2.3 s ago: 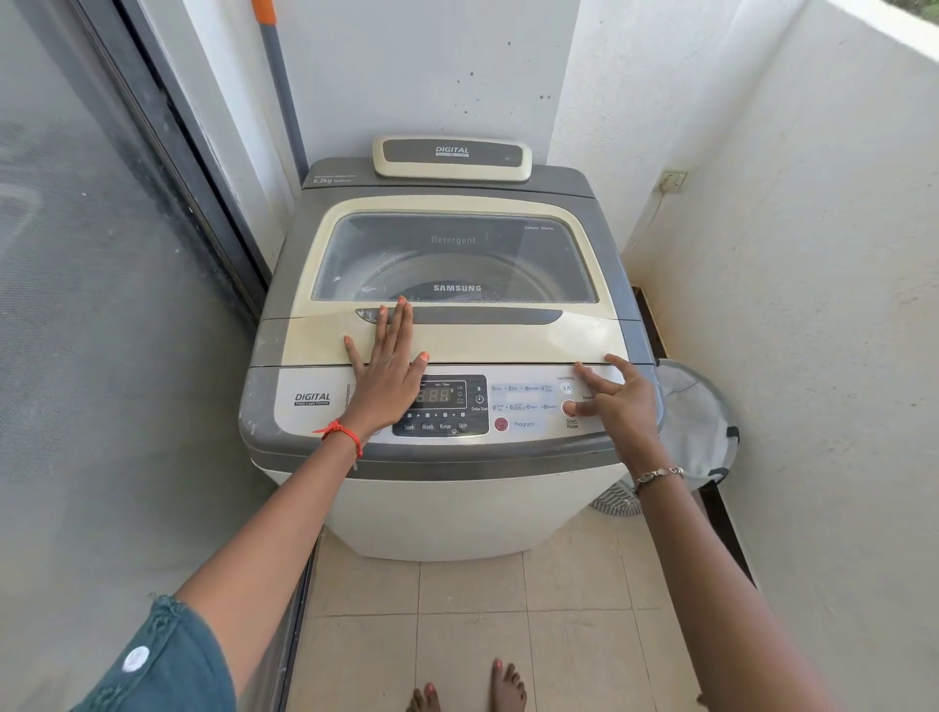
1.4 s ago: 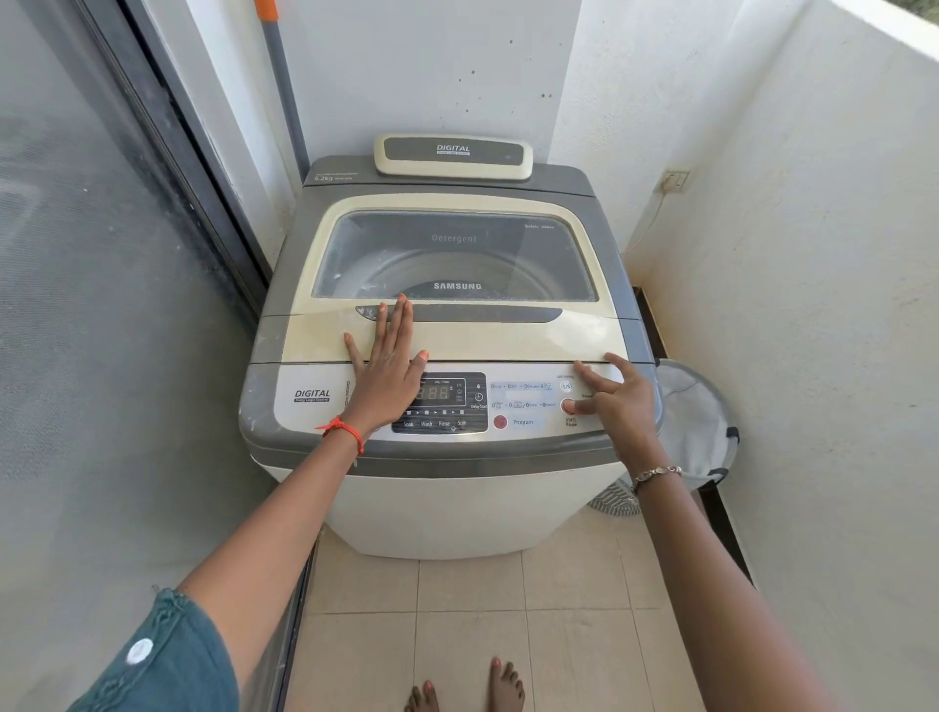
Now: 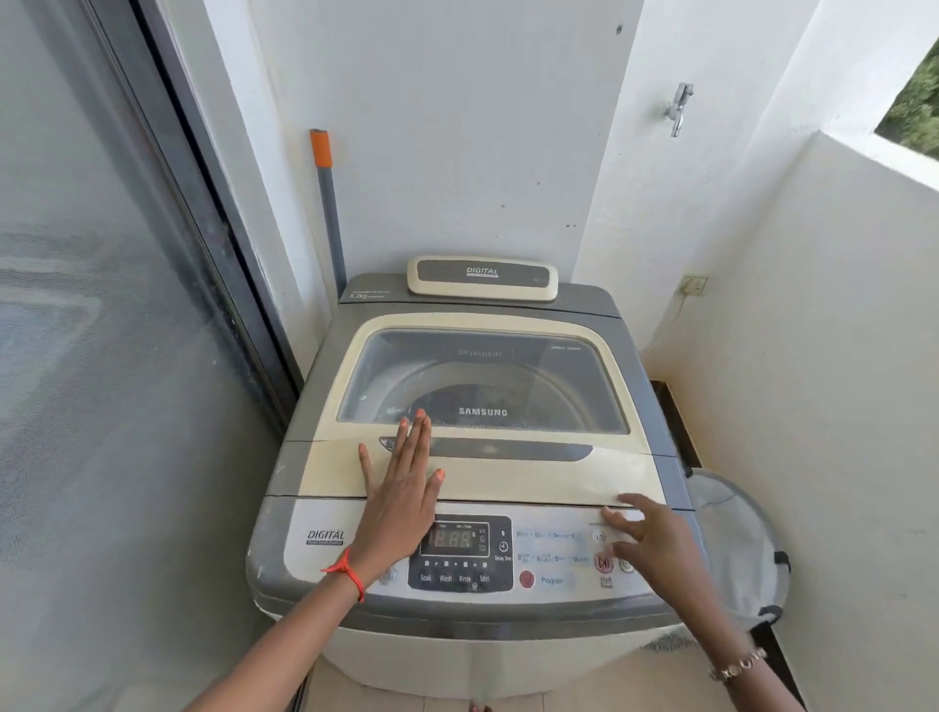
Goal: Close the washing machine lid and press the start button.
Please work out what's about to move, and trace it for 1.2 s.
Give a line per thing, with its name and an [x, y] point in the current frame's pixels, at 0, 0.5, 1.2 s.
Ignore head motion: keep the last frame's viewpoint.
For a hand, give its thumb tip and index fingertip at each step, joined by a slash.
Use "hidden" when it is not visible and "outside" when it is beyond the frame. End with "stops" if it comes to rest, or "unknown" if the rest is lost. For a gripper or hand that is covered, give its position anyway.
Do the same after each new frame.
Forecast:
left hand: [440, 469]/[423, 415] [432, 439]/[413, 396] [429, 434]/[412, 401]
right hand: [605, 553]/[612, 500] [542, 425]/[542, 411] [539, 412]/[527, 422]

